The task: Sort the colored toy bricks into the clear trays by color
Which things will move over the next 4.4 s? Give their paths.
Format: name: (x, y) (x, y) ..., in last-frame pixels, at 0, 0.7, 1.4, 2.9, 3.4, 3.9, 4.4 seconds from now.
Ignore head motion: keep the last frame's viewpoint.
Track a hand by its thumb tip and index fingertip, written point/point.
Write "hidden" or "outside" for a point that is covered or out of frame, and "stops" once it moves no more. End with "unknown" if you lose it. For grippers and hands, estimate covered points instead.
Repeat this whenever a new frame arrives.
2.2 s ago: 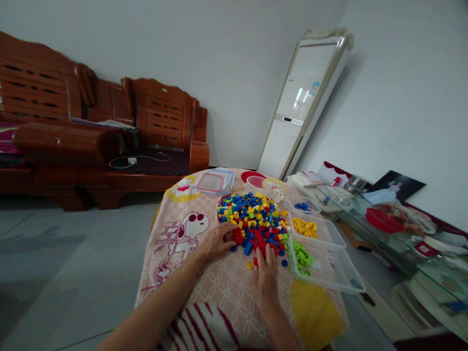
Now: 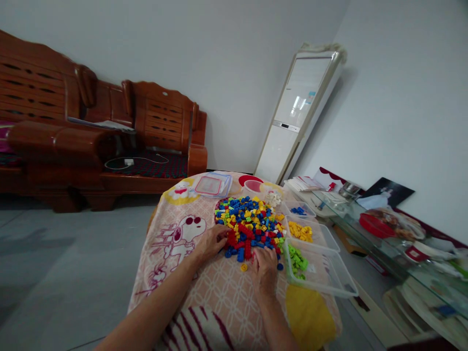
right hand: (259, 257)/(254, 249) (255, 253)/(251, 252) (272, 210)/(272, 206) (267, 257)/(261, 250) stops

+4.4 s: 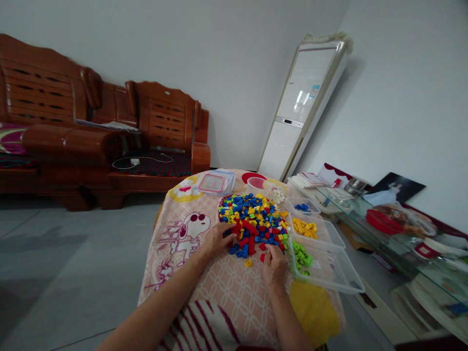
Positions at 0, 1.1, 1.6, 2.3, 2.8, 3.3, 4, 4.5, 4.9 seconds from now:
long red brick: (237, 230) (241, 239) hidden hidden hidden hidden hidden hidden hidden
long red brick: (249, 227) (249, 227) (249, 227) (249, 227) (249, 228) (251, 231) (264, 187) hidden hidden
left hand: (236, 234)/(237, 226) (230, 229)/(235, 227) (224, 222)/(226, 221) (226, 223)/(227, 223) (226, 223)/(227, 223) (227, 224)/(228, 223) (226, 224)/(228, 224) (227, 229)/(229, 228) (233, 239)/(236, 233)
right hand: (271, 253)/(264, 246) (248, 245)/(246, 241) (268, 190)/(268, 187) (254, 231)/(251, 226) (258, 230)/(252, 225) (255, 236)/(250, 228) (268, 194)/(269, 188) (263, 249)/(257, 242) (264, 250)/(259, 243)

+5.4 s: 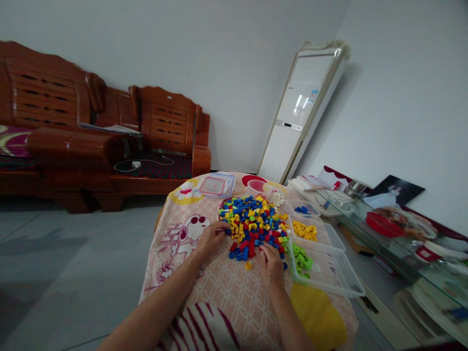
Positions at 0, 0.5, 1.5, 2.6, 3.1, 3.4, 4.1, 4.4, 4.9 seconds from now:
left hand: (222, 234)/(230, 228) (219, 228)/(226, 223) (220, 222)/(223, 221) (232, 227)/(232, 228) (220, 223)/(224, 216) (223, 225)/(229, 221) (230, 230)/(233, 227) (227, 225)/(229, 223) (226, 225)/(230, 224)

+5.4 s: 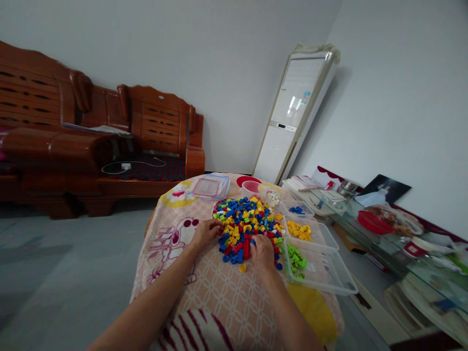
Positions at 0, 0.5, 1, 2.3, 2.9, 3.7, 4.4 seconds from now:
right hand: (254, 244)/(250, 239) (275, 234)/(272, 232) (291, 229)/(288, 225) (265, 246)/(269, 244) (287, 232)/(286, 222) unknown

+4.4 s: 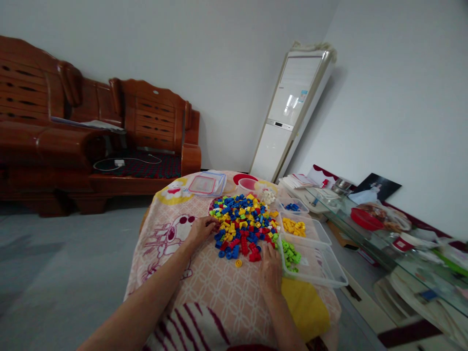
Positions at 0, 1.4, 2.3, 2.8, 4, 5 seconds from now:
right hand: (267, 259)/(262, 245) (264, 256)/(262, 246) (266, 237)/(263, 235) (281, 225)/(276, 218) (292, 207)/(289, 204) (257, 247)/(253, 240)

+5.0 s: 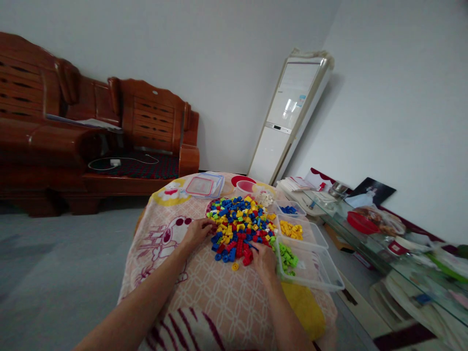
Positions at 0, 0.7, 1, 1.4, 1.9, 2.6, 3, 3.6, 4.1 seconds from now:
left hand: (212, 227)/(216, 226) (212, 227)/(216, 226) (212, 227)/(217, 226) (212, 228)/(216, 227) (212, 228)/(217, 228) (212, 227)/(216, 227) (212, 228)/(216, 228) (231, 236)/(233, 233) (237, 238)/(240, 236)
right hand: (254, 250)/(250, 243) (270, 241)/(273, 238) (286, 214)/(286, 210) (258, 253)/(255, 245) (259, 253)/(258, 251) (286, 211)/(287, 206) (257, 252)/(252, 250) (259, 254)/(253, 254) (259, 254)/(254, 255)

